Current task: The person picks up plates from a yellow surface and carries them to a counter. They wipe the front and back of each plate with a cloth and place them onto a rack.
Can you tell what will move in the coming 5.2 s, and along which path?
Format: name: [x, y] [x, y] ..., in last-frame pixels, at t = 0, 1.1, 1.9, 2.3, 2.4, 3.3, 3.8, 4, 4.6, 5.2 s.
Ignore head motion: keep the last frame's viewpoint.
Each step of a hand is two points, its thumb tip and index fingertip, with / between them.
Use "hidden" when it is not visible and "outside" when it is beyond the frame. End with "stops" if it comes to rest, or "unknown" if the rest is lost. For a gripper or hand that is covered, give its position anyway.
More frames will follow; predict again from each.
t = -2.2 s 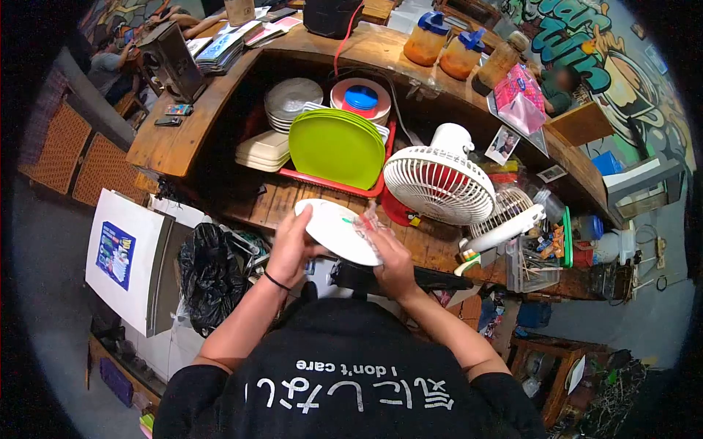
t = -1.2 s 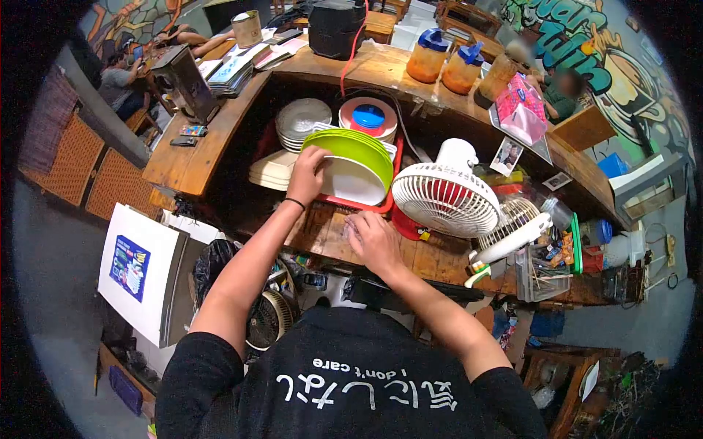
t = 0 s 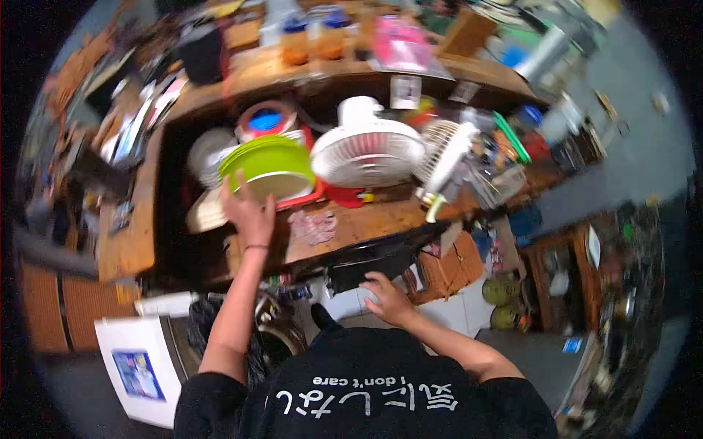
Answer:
white round plate: hidden outside outside outside outside outside outside outside outside [414, 357]
white round plate: hidden hidden hidden hidden hidden outside outside outside [437, 424] [304, 305]
left hand: [269, 196]/[238, 170] [488, 404]/[488, 402] outside outside outside outside outside [446, 438]/[445, 434] [438, 416]/[435, 412] [272, 316]/[282, 312]
right hand: [367, 299]/[364, 284] outside/[464, 438] outside outside outside outside outside outside outside [428, 379]/[427, 372]

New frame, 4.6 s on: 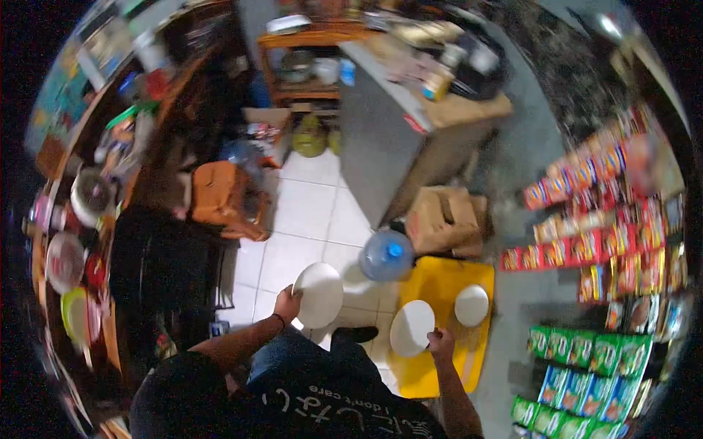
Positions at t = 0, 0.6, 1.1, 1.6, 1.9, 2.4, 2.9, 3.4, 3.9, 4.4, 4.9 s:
white round plate: [412, 328] [183, 290] [127, 301] [105, 305] [106, 345] [101, 341] [84, 307] [86, 295] [85, 292] [86, 288] [86, 300]
white round plate: [317, 295] [116, 341] stops
pink and white cloth: hidden [104, 305] [104, 305] [104, 305] [104, 305] [102, 289] [87, 311] [92, 303] [95, 297] [95, 294] [97, 303]
left hand: [301, 290]/[301, 289] [118, 361]/[127, 355] [121, 354]/[124, 351] [109, 339]/[116, 322] [116, 368]/[124, 362] [108, 364]/[114, 353] [87, 333]/[94, 319] [90, 324]/[99, 312] [89, 321]/[98, 310] [88, 315]/[96, 302] [87, 322]/[96, 311]
right hand: [427, 334]/[430, 332] [195, 290]/[195, 287] [132, 291]/[132, 286] [114, 286]/[115, 286] [99, 305]/[95, 303] [102, 287]/[99, 289] [99, 327]/[90, 326] [99, 308]/[93, 308] [98, 293]/[96, 302] [101, 295]/[95, 301] [102, 304]/[96, 308]

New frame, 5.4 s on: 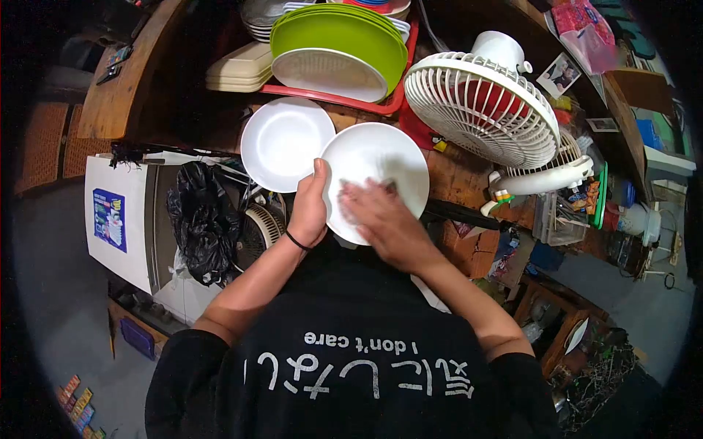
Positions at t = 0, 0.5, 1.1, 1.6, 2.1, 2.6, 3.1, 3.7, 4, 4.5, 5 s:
white round plate: [373, 183] [366, 176] [382, 183] [400, 193] [407, 190] [404, 186] [391, 184] [359, 188] [371, 177] [388, 185] [386, 185]
pink and white cloth: [368, 190] [393, 172] [392, 145] [407, 158] [392, 158] [385, 168] [372, 192] [417, 214] [378, 247] [348, 200] [352, 174]
left hand: [318, 158]/[350, 170] [307, 151]/[339, 164] [323, 155]/[352, 169] [357, 165]/[367, 190] [352, 159]/[377, 183] [343, 153]/[370, 179] [328, 156]/[355, 181] [278, 156]/[319, 133] [315, 147]/[367, 141] [317, 153]/[375, 148] [307, 152]/[367, 145]
right hand: [362, 227]/[347, 195] [375, 224]/[375, 178] [385, 181]/[379, 148] [378, 211]/[388, 161] [358, 228]/[376, 161] [353, 246]/[358, 182] [356, 264]/[354, 201] [407, 227]/[417, 203] [378, 251]/[358, 224] [351, 221]/[343, 165] [356, 221]/[338, 184]

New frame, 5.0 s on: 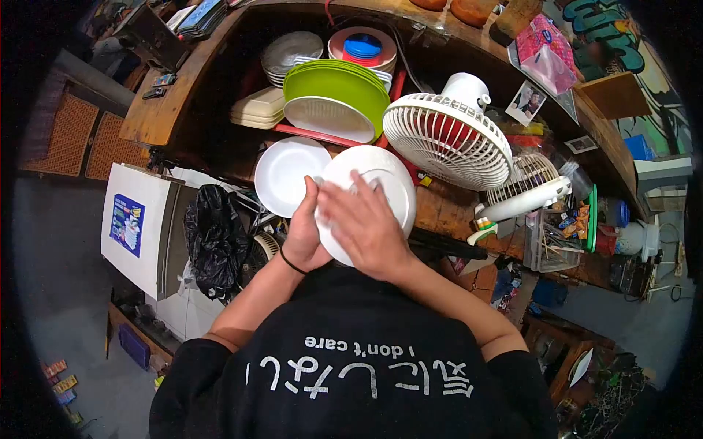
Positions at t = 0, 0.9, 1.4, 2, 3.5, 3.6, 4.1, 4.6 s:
white round plate: [366, 205] [361, 204] [364, 213] [352, 210] [333, 124] [332, 120] [323, 121] [323, 121]
white round plate: [291, 176] [291, 176] [291, 176] [291, 176] [291, 176] [291, 176] [291, 176] [303, 215]
pink and white cloth: [341, 198] [343, 203] [346, 205] [404, 200] [373, 206] [374, 211] [370, 227] [355, 211]
left hand: [303, 175]/[352, 174] [305, 180]/[345, 179] [311, 184]/[344, 181] [305, 183]/[336, 180] [304, 113]/[309, 102] [303, 111]/[304, 96] [278, 175]/[239, 167] [260, 205]/[277, 208]
right hand: [338, 231]/[324, 199] [329, 257]/[321, 208] [328, 252]/[330, 199] [404, 195]/[402, 177] [374, 189]/[367, 195] [374, 196]/[367, 200] [368, 212]/[361, 210] [357, 211]/[365, 188]

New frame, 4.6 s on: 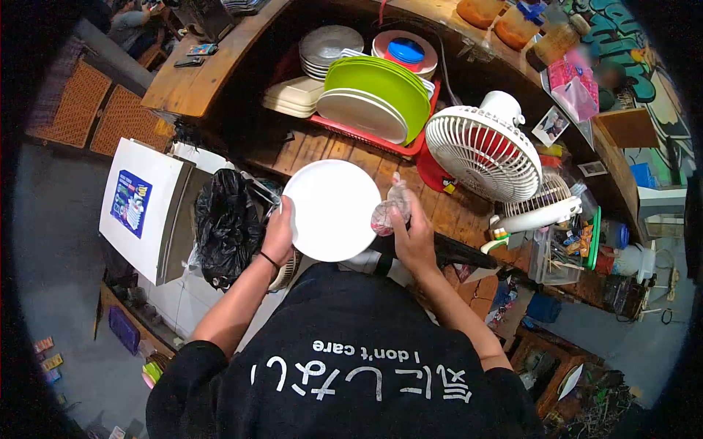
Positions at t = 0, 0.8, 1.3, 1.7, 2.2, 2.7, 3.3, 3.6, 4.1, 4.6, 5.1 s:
white round plate: [332, 210] [415, 224] [417, 224] [420, 231] [414, 216] [413, 223] [398, 220] [407, 221] [424, 243] [411, 230] [402, 214]
pink and white cloth: [390, 211] [389, 227] [395, 216] [422, 193] [380, 220] [377, 232] [419, 220] [361, 238] [400, 200] [449, 209] [402, 254]
left hand: [288, 195]/[302, 200] [357, 180]/[378, 198] [364, 176]/[377, 198] [378, 187]/[388, 211] [360, 175]/[372, 205] [362, 176]/[380, 203] [349, 172]/[359, 196] [352, 173]/[359, 198] [377, 188]/[384, 213] [370, 180]/[378, 208] [340, 172]/[387, 171]
right hand: [394, 210]/[401, 189] [350, 245]/[370, 189] [386, 232]/[384, 215] [396, 220]/[411, 182] [355, 272]/[364, 216] [355, 277]/[369, 214] [395, 242]/[418, 197] [349, 278]/[353, 231] [386, 221]/[402, 181] [439, 208]/[460, 183] [403, 267]/[399, 249]

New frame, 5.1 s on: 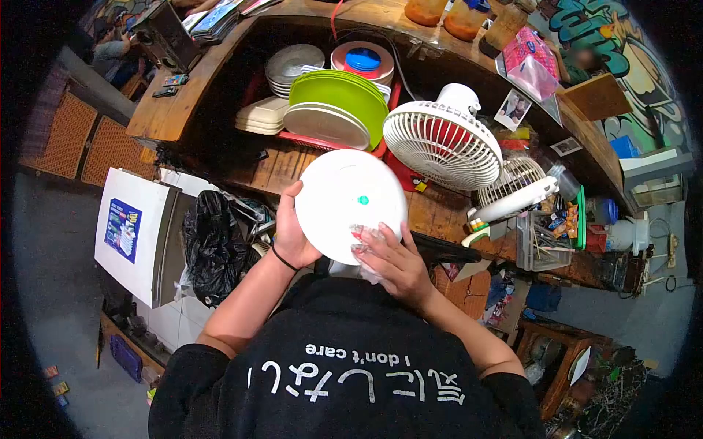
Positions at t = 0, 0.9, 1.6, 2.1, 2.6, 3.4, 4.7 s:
white round plate: [350, 206] [378, 222] [357, 202] [355, 202] [365, 223] [344, 204] [310, 140]
pink and white cloth: [369, 250] [352, 218] [376, 211] [398, 211] [419, 197] [368, 223] [342, 189]
left hand: [300, 179]/[345, 173] [320, 196]/[371, 202] [329, 188]/[350, 181] [319, 187]/[343, 179] [349, 207]/[359, 203] [308, 188]/[330, 187] [269, 126]/[290, 123]
right hand: [373, 264]/[364, 245] [344, 235]/[344, 194] [365, 224]/[384, 186] [391, 211]/[409, 180] [415, 188]/[410, 186] [359, 232]/[374, 199] [365, 161]/[350, 134]

